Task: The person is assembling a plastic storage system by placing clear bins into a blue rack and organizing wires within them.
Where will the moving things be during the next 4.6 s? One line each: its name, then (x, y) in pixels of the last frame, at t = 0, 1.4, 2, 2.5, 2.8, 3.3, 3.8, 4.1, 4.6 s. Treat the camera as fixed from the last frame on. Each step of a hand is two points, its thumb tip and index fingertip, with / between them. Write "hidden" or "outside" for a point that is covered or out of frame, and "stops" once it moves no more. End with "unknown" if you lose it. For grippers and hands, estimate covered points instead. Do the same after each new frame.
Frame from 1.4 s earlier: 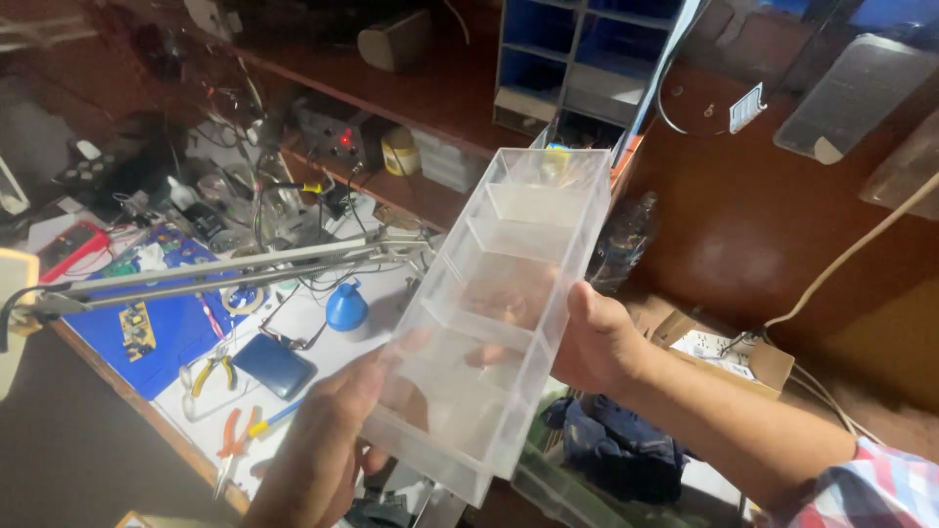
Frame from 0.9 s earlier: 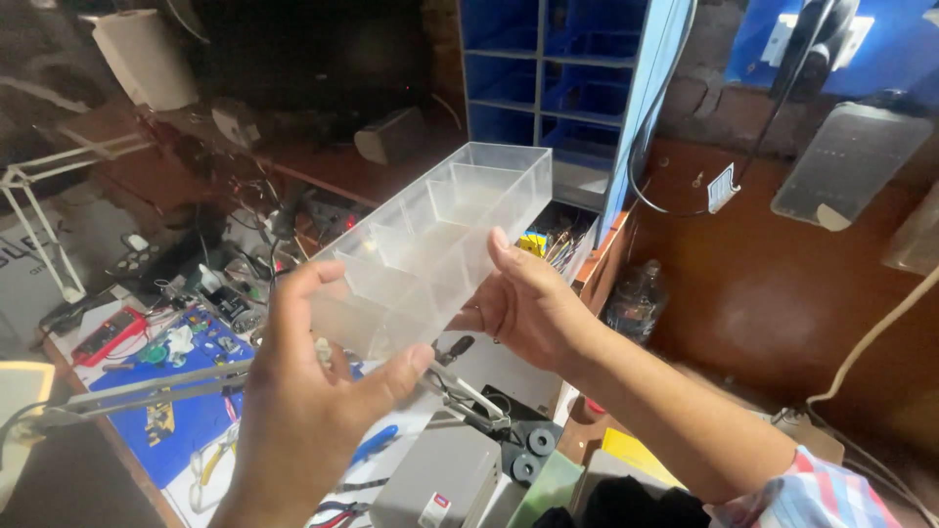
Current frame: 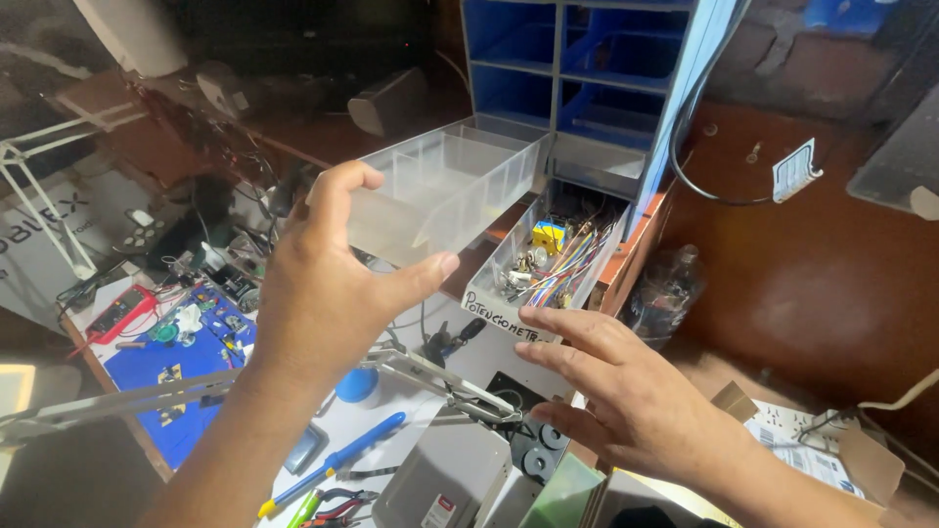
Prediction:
clear plastic bin with dividers: (440, 191) (432, 216) (425, 189) (430, 205) (430, 194) (442, 208) (463, 200) (494, 161) (506, 157)
bin of wires labeled Potenciometros: (546, 267) (525, 303) (525, 298) (520, 300) (520, 304) (518, 300) (543, 263) (584, 209) (579, 211)
crumpled masking tape scrap: hidden (347, 294) hidden hidden hidden hidden hidden hidden (459, 300)
left hand: (441, 265)/(376, 187) (423, 296)/(365, 238) (420, 251)/(364, 178) (426, 281)/(365, 214) (429, 260)/(367, 189) (436, 294)/(371, 232) (423, 250)/(407, 170) (497, 180)/(427, 114) (431, 244)/(479, 237)
right hand: (537, 415)/(520, 354) (466, 304)/(463, 244) (459, 270)/(480, 232) (458, 277)/(473, 222) (456, 277)/(486, 232) (473, 265)/(484, 247) (546, 350)/(492, 324) (570, 227)/(649, 162) (563, 316)/(579, 244)

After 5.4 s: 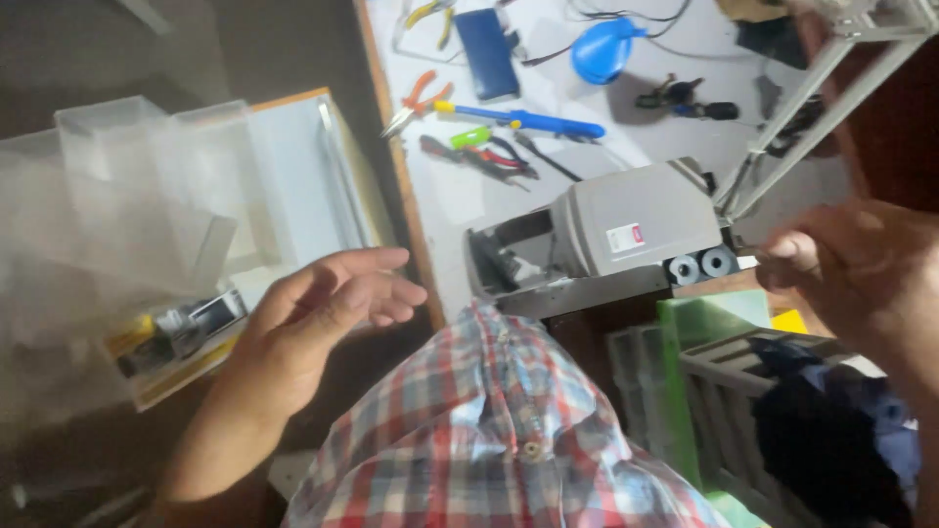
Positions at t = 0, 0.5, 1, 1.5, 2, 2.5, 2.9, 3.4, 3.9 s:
clear plastic bin: (103, 249) (103, 249) (103, 249) (108, 231) (260, 290) (722, 231) outside hidden outside
left hand: (370, 288)/(413, 257) (268, 403)/(329, 362) (21, 295)/(75, 271) outside (113, 253)/(190, 153) (590, 353)/(575, 246) outside unknown
right hand: (786, 234)/(780, 263) (576, 377)/(575, 383) unknown

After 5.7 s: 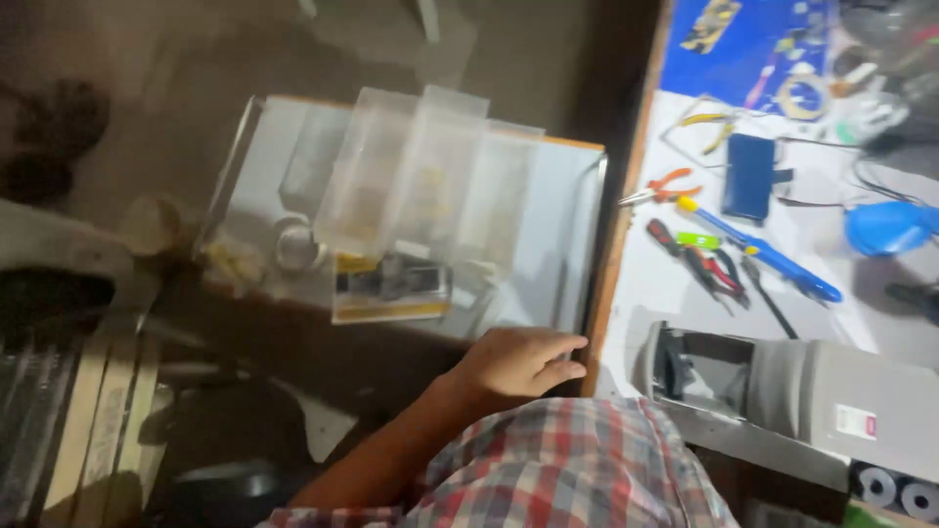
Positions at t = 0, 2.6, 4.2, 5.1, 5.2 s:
clear plastic bin: (437, 173) hidden hidden outside outside

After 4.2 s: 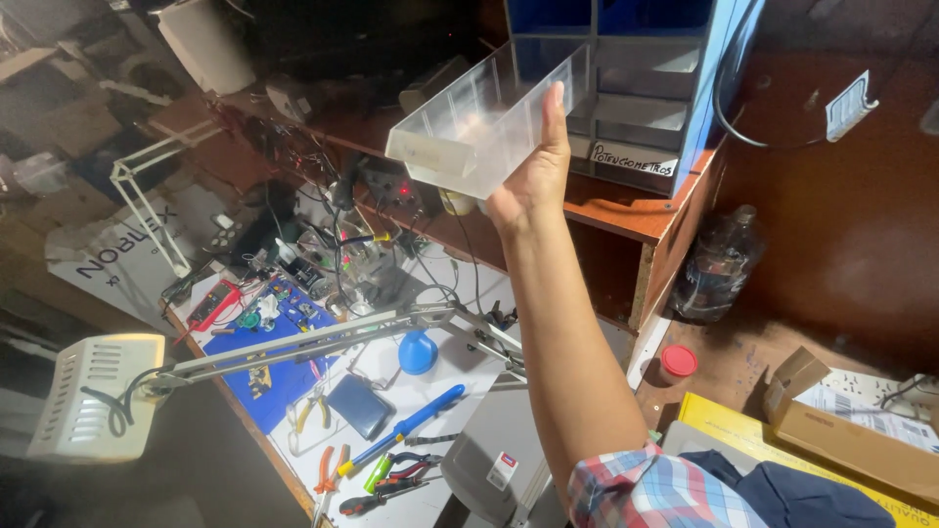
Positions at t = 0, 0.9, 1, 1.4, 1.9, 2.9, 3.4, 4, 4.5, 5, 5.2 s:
clear plastic bin: (491, 117) (495, 116) (494, 120) (556, 68) (560, 66) (567, 64) (566, 66) (567, 60) (564, 61) stops
clear plastic bin: hidden hidden hidden hidden outside (663, 427) (656, 427) (656, 425) stops
right hand: (550, 92)/(514, 95) (534, 176)/(454, 199) (535, 178)/(467, 197) (607, 110)/(559, 108) (459, 251)/(442, 227) (712, 473)/(701, 433) (702, 498)/(689, 445) (697, 495)/(689, 435) (707, 497)/(695, 432) (703, 484)/(701, 433) (713, 478)/(701, 428)

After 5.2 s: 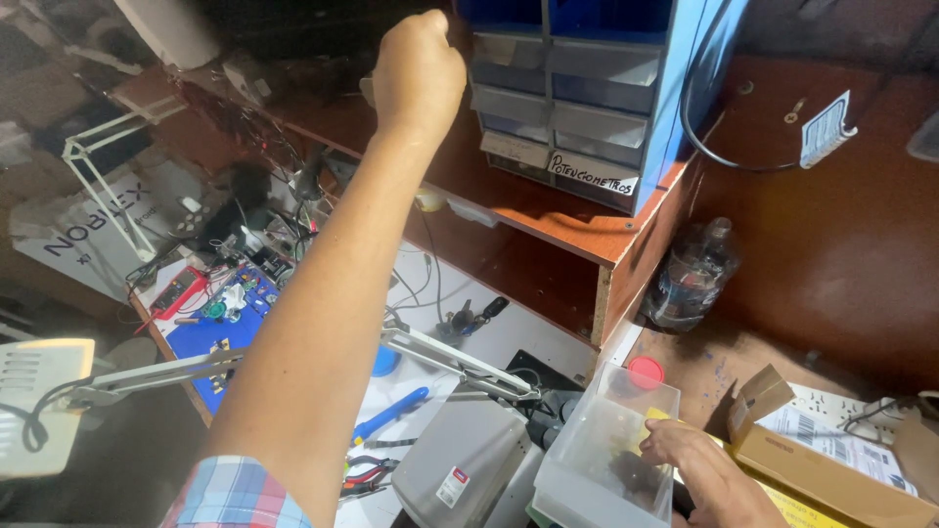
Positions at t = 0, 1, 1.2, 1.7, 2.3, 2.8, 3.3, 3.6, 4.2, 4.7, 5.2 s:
clear plastic bin: (508, 59) (508, 59) (508, 59) (509, 64) (512, 65) (490, 70) (490, 70) hidden hidden hidden hidden
clear plastic bin: (607, 449) (607, 451) (606, 450) (610, 449) (609, 448) (624, 437) (537, 338) (425, 142) (319, 4) (351, 44) (365, 62)
left hand: (432, 62)/(437, 67) (470, 69)/(465, 59) (474, 81)/(460, 74) (479, 79)/(464, 81) (488, 78)/(485, 84) (562, 304)/(529, 297) outside (395, 273)/(377, 225) (263, 60)/outside (267, 126)/outside (308, 152)/outside
right hand: (652, 507)/(644, 454) (636, 501)/(646, 457) (636, 496)/(646, 455) (639, 496)/(649, 452) (641, 498)/(647, 451) (659, 489)/(654, 424) (603, 393)/(574, 339) (463, 196)/(435, 148) (382, 66)/outside (432, 64)/outside (442, 83)/outside

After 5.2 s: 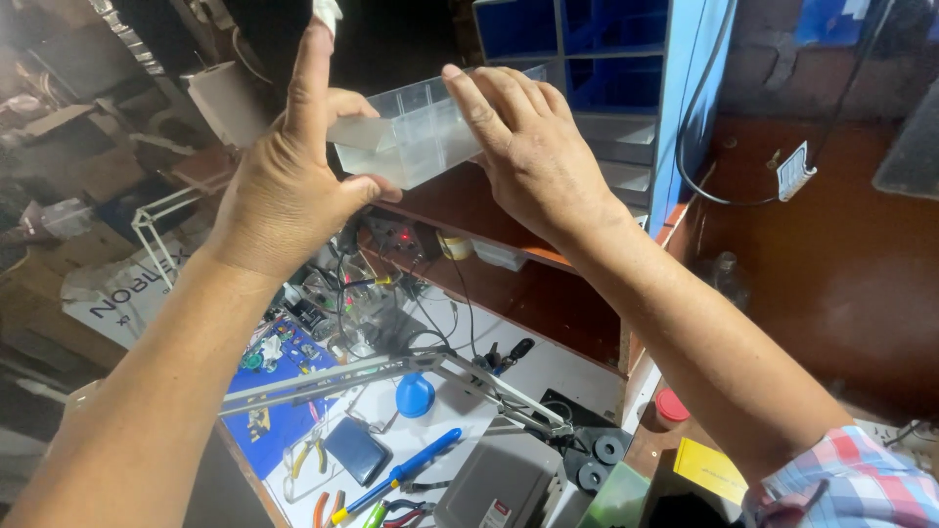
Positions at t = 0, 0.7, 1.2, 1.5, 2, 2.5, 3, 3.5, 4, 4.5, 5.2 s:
clear plastic bin: (433, 129) (467, 139) (503, 103) (523, 85) hidden hidden hidden hidden hidden hidden hidden
crumpled masking tape scrap: (326, 13) (405, 103) (469, 41) (439, 223) outside outside outside hidden hidden hidden hidden
left hand: (392, 195)/(309, 27) (412, 222)/(400, 113) (463, 162)/(464, 40) (427, 315)/(431, 240) outside outside outside outside outside outside outside
right hand: (491, 141)/(452, 73) (544, 99)/(490, 104) (509, 124)/(447, 148) (538, 110)/(520, 105) (183, 524)/(177, 515) outside outside outside outside outside outside

